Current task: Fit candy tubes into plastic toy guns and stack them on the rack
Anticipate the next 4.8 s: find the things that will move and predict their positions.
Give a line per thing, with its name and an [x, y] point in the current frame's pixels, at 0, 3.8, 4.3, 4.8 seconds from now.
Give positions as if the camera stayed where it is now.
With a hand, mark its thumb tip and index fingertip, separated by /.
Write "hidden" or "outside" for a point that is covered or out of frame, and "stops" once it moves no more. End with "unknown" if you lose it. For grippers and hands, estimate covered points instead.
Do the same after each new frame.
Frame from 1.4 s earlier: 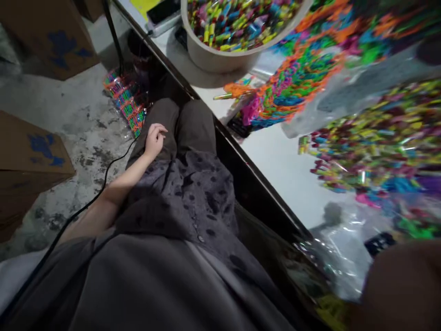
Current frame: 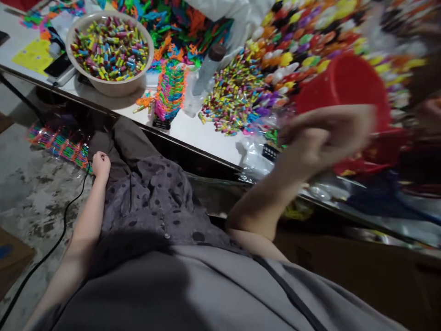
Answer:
right hand: [266, 127]/[251, 125] [190, 52]/[198, 41] [163, 44]/[173, 43] [179, 7]/[185, 4]

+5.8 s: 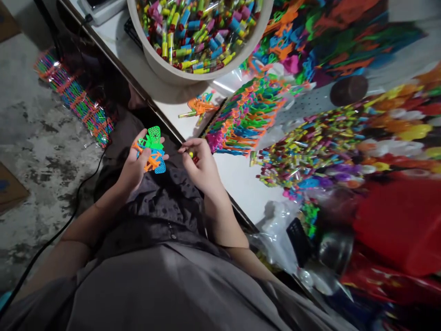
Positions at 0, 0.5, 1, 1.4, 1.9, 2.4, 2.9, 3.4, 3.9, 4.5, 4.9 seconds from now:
green toy gun: [154, 139] [147, 140] [152, 144] [151, 145] [152, 151] [154, 156] [161, 164] [176, 169] [181, 166] [167, 172] [168, 174]
blue and orange toy gun: [154, 161] [153, 162] [159, 164] [158, 166] [154, 172] [155, 176] [160, 183] [163, 184] [158, 185] [161, 184] [160, 177]
blue and yellow candy tube: [193, 156] [184, 154] [177, 152] [173, 154] [171, 166] [171, 174] [175, 181] [175, 197] [167, 197] [178, 192] [173, 193]
left hand: [152, 145]/[151, 131] [141, 147]/[148, 142] [155, 155]/[154, 144] [154, 156]/[151, 143] [153, 161]/[150, 150] [154, 165]/[151, 154] [161, 171]/[158, 162] [166, 176]/[166, 162] [162, 178]/[163, 165] [164, 168]/[164, 159] [171, 177]/[168, 156]
right hand: [181, 153]/[178, 145] [179, 146]/[172, 151] [178, 151]/[178, 148] [172, 156]/[171, 153] [169, 168]/[166, 165] [168, 176]/[167, 173] [172, 184]/[173, 184] [180, 173]/[178, 165] [190, 160]/[184, 159] [175, 183]/[171, 178] [173, 174]/[171, 169]

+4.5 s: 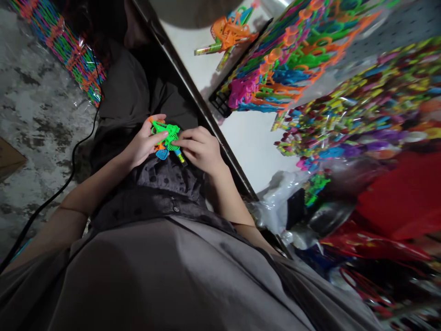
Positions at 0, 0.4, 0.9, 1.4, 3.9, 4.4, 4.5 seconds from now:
green toy gun: [170, 134] [170, 137] [185, 122] [180, 114] [157, 115] [163, 118] [162, 118]
blue and orange toy gun: [161, 149] [161, 141] [158, 138] [133, 122] [151, 124] [161, 134] [160, 134]
blue and yellow candy tube: [181, 158] [175, 160] [173, 156] [144, 144] [152, 147] [158, 156] [158, 157]
left hand: [166, 129]/[165, 117] [174, 141]/[171, 113] [164, 132]/[160, 114] [136, 118]/[140, 118] [157, 125]/[155, 121] [168, 134]/[165, 122] [167, 133]/[165, 122]
right hand: [178, 148]/[173, 142] [176, 136]/[174, 131] [193, 118]/[184, 121] [184, 114]/[182, 121] unknown

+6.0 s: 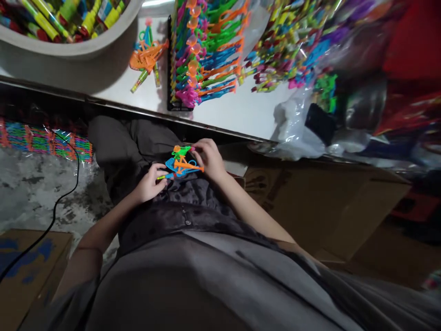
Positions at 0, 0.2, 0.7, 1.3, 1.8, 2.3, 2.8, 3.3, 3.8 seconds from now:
green toy gun: [182, 153] [188, 131] [216, 105] [210, 98] [201, 100] [201, 104] [203, 89] [206, 95] [218, 101]
blue and orange toy gun: [181, 167] [185, 161] [176, 157] [153, 104] [169, 97] [176, 103] [177, 91] [181, 99] [191, 109]
blue and yellow candy tube: [164, 177] [165, 171] [161, 168] hidden hidden hidden hidden hidden hidden
left hand: [169, 182]/[166, 171] [172, 178]/[168, 172] [171, 168]/[162, 167] [166, 103]/[156, 102] [169, 102]/[162, 105] [174, 105]/[164, 100] [172, 98]/[170, 86] [175, 105]/[173, 95] [181, 111]/[180, 100]
right hand: [193, 152]/[191, 149] [200, 144]/[198, 141] [197, 112]/[196, 107] [194, 104]/[195, 107] [190, 105]/[192, 106] [190, 105]/[190, 110] [190, 103]/[190, 102] [196, 103]/[196, 107] [197, 112]/[199, 113]

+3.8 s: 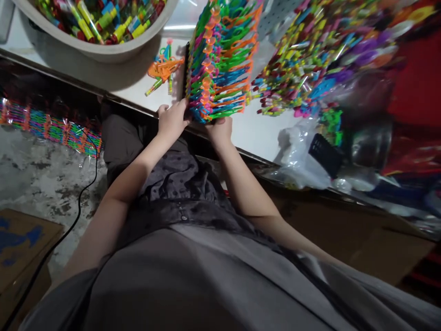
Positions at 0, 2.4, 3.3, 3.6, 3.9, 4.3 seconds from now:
clear plastic bag: hidden outside outside hidden hidden [156, 137]
left hand: [188, 117]/[189, 107] [101, 143]/[114, 135] [101, 150]/[111, 141] [108, 149]/[117, 140] [116, 157]/[121, 147] [85, 145]/[71, 113]
right hand: [204, 121]/[206, 123] outside unknown

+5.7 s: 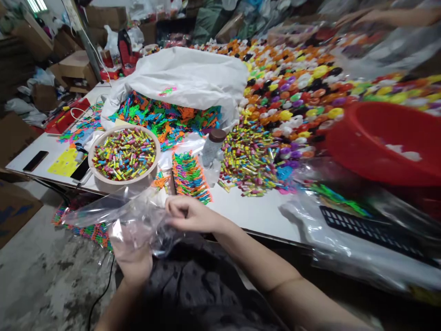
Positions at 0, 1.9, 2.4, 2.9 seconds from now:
rack of stacked colorful toy guns: [189, 178] [199, 203] [199, 228] [202, 230]
clear plastic bag: [124, 221] [186, 162] [184, 183] [186, 190]
right hand: [168, 223]/[186, 216] [215, 175]/[202, 168] [218, 196]/[202, 186] [211, 194]/[208, 188]

